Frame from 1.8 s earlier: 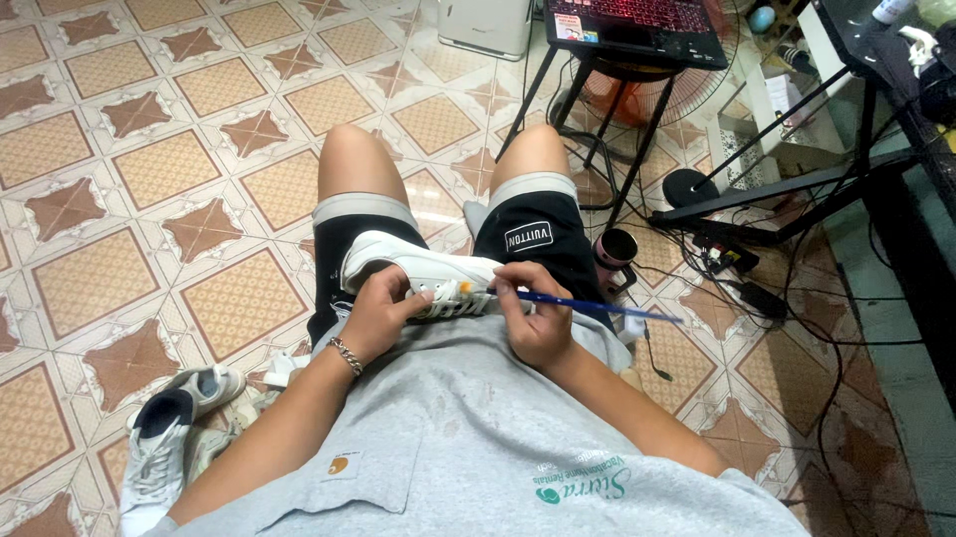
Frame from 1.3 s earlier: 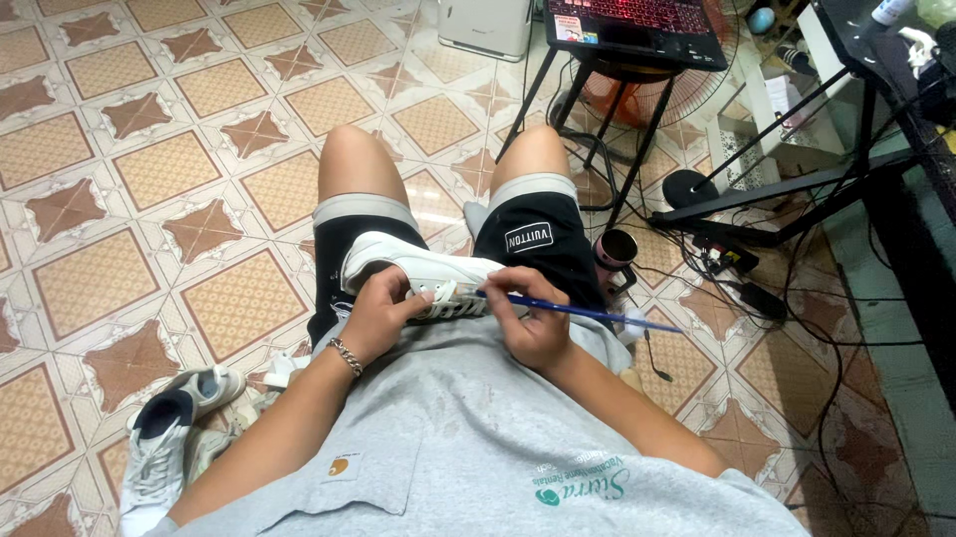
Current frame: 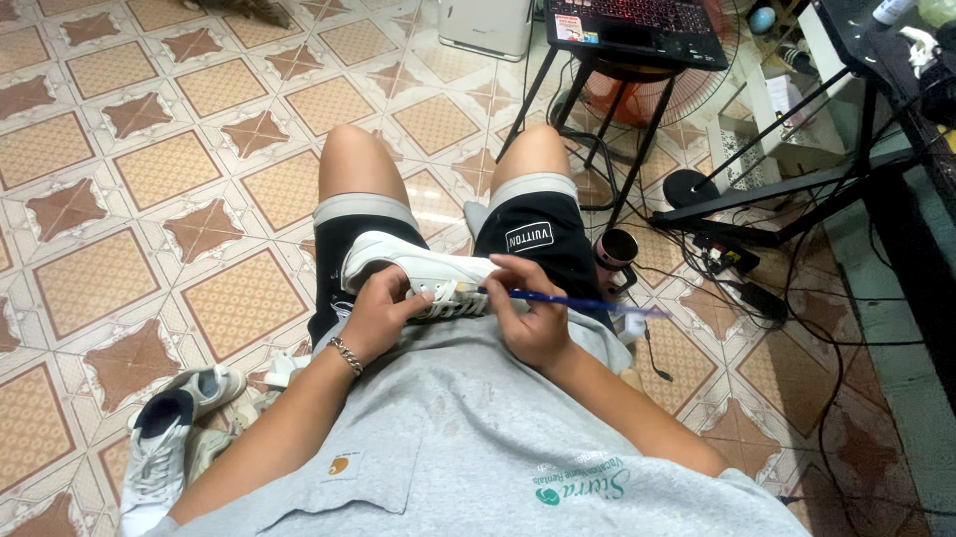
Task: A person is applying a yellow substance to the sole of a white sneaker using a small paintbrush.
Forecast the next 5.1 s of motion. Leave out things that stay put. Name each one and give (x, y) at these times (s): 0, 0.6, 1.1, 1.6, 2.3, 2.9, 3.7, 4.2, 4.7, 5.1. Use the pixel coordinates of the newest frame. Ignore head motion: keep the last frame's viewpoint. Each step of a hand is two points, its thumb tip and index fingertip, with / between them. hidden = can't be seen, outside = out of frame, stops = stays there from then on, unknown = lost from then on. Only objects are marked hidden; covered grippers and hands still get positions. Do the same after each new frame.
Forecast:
white sneaker: (423, 273) (423, 272) (424, 275) (425, 276) (424, 282) (424, 282) (425, 279) (422, 279) (423, 256) (425, 243)
blue-handled paintbrush: (562, 300) (570, 299) (562, 311) (561, 300) (554, 272) (555, 274) (558, 271) (550, 274) (613, 301) (607, 304)
left hand: (441, 294)/(436, 290) (438, 294)/(432, 291) (441, 294)/(436, 290) (440, 295)/(437, 289) (419, 322)/(396, 308) outside/(461, 468) (450, 304)/(417, 293) (464, 301)/(463, 284) (437, 249)/(445, 249) (448, 225)/(454, 225)
right hand: (489, 283)/(492, 258) (496, 280)/(494, 257) (483, 288)/(486, 266) (489, 285)/(488, 270) (491, 274)/(492, 264) (492, 277)/(494, 271) (496, 272)/(496, 266) (493, 273)/(494, 267) (564, 264)/(573, 261) (557, 270)/(580, 263)

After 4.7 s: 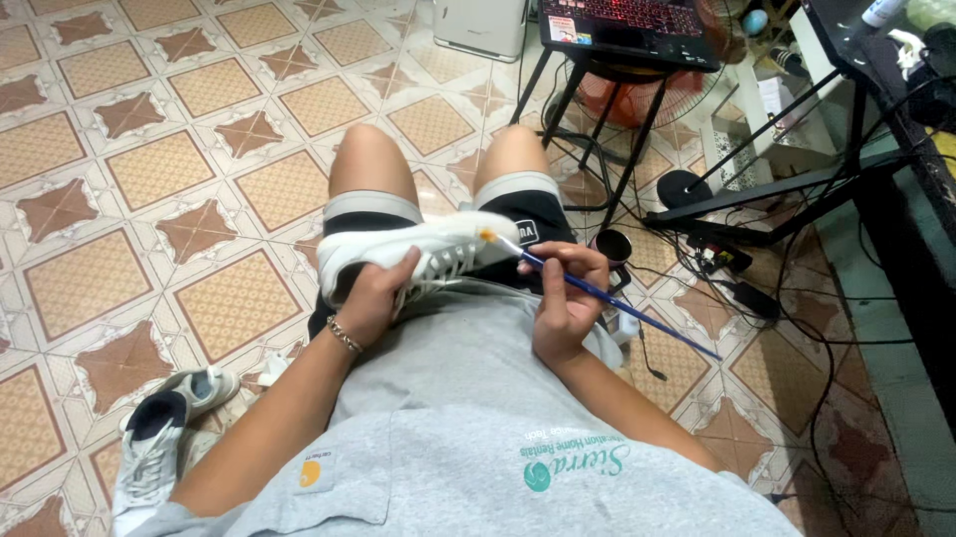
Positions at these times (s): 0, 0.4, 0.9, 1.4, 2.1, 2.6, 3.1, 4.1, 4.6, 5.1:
blue-handled paintbrush: (600, 294) (595, 297) (564, 298) (575, 300) (561, 315) (563, 316) (564, 312) (565, 313) (561, 313) (555, 317)
left hand: (426, 244)/(435, 244) (436, 219)/(443, 219) (447, 252)/(444, 247) (452, 257)/(451, 247) stops
right hand: (552, 257)/(561, 254) (545, 263)/(568, 256) (513, 273)/(525, 271) (528, 262)/(535, 265) (501, 285)/(506, 288) (500, 285)/(505, 288) (510, 276)/(511, 278) (510, 277)/(511, 280) (504, 281)/(504, 282) (497, 285)/(498, 288)

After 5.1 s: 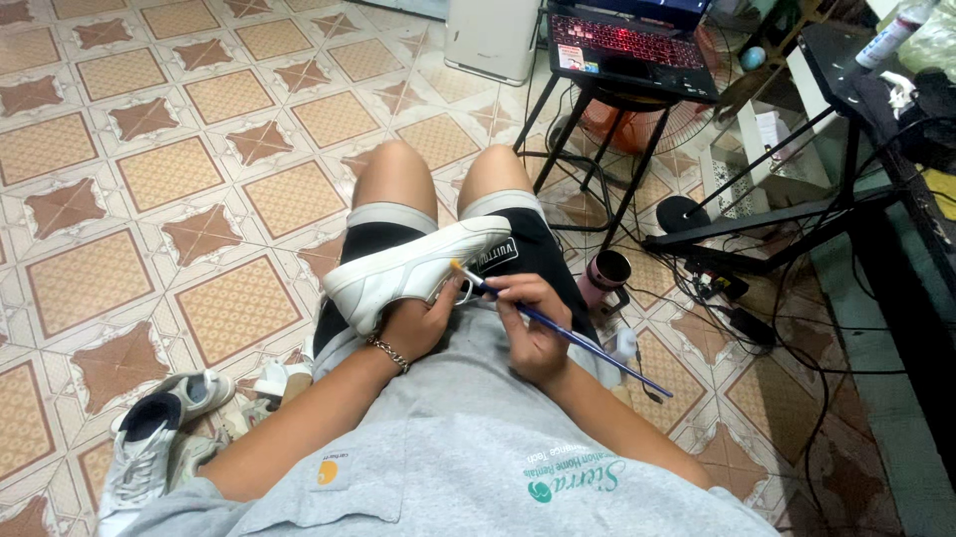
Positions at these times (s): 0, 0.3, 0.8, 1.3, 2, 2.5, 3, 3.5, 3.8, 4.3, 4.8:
left hand: (463, 269)/(463, 253) (469, 271)/(463, 253) (464, 265)/(461, 251) (461, 271)/(462, 255) (456, 266)/(453, 293) (463, 268)/(468, 277) (465, 270)/(470, 258) (446, 305)/(464, 275) (469, 265)/(464, 286) (465, 266)/(468, 271) (473, 263)/(467, 277)
right hand: (503, 295)/(504, 297) (511, 288)/(509, 292) (508, 288)/(507, 290) (506, 290)/(503, 290) (497, 309)/(499, 310) (496, 311)/(498, 316) (506, 302)/(504, 305) (501, 306)/(499, 305) (492, 323)/(490, 323) (502, 302)/(501, 300) (506, 291)/(504, 292)

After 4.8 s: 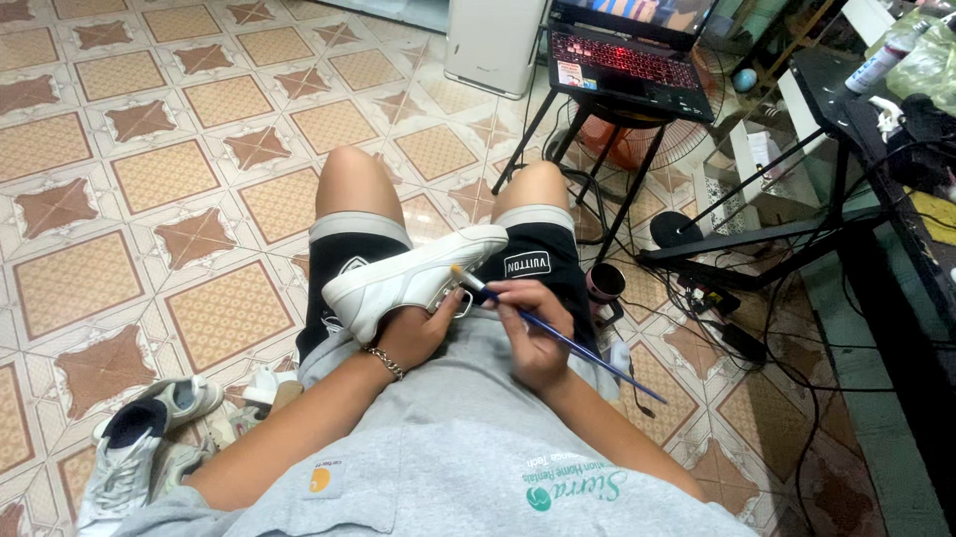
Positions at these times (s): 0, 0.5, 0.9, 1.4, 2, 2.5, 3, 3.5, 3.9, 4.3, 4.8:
left hand: (474, 272)/(467, 286) (465, 271)/(462, 277) (463, 281)/(464, 272) (471, 269)/(463, 286) (468, 274)/(464, 277) (450, 296)/(452, 298) (451, 294)/(452, 272) (452, 287)/(458, 268) (451, 285)/(454, 262) (439, 299)/(439, 300) (443, 301)/(442, 299)
right hand: (506, 301)/(504, 301) (496, 313)/(494, 312) (496, 314)/(494, 313) (486, 329)/(485, 327) (506, 308)/(501, 308) (501, 307)/(497, 306) (496, 316)/(491, 313) (492, 317)/(487, 315) (492, 309)/(489, 307) (498, 298)/(493, 295) (506, 299)/(500, 297)

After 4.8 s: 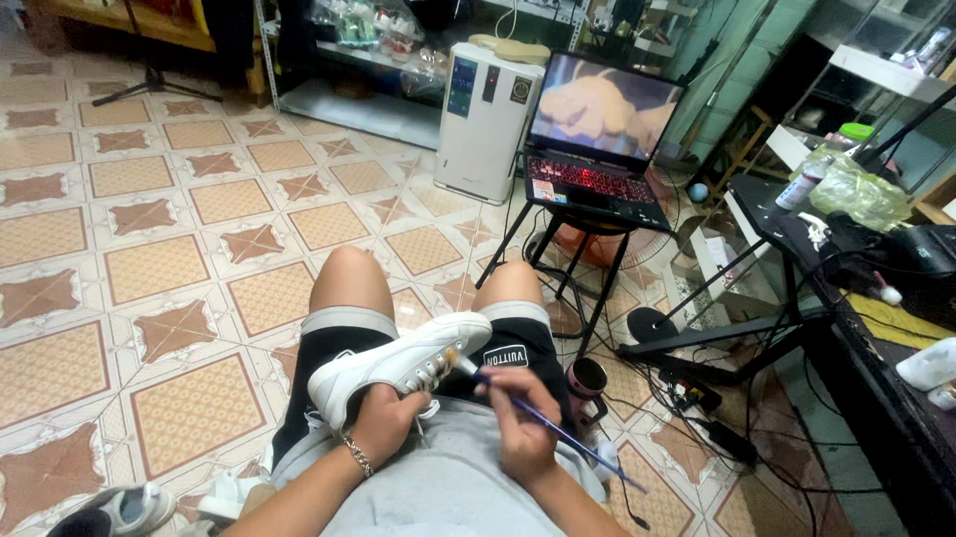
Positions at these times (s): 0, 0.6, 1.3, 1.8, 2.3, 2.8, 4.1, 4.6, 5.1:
white sneaker: (396, 362) (398, 369) (396, 369) (398, 374) (396, 370) (399, 379) stops
blue-handled paintbrush: (544, 421) (539, 430) (543, 424) (550, 432) (549, 433) (541, 436) (539, 440) (537, 445) (534, 455)
left hand: (429, 396)/(427, 393) (440, 387)/(437, 370) (436, 385)/(438, 371) (436, 387)/(436, 376) (438, 384)/(439, 372) (451, 384)/(452, 374) (438, 396)/(440, 371) (431, 397)/(440, 372) (449, 391)/(446, 373)
right hand: (491, 392)/(485, 390) (487, 390)/(485, 390) (506, 380)/(504, 381) (499, 386)/(501, 387) (502, 388)/(502, 388) (501, 395)/(501, 393) (490, 402)/(487, 401) (483, 409)/(480, 408) (474, 430)/(472, 429)

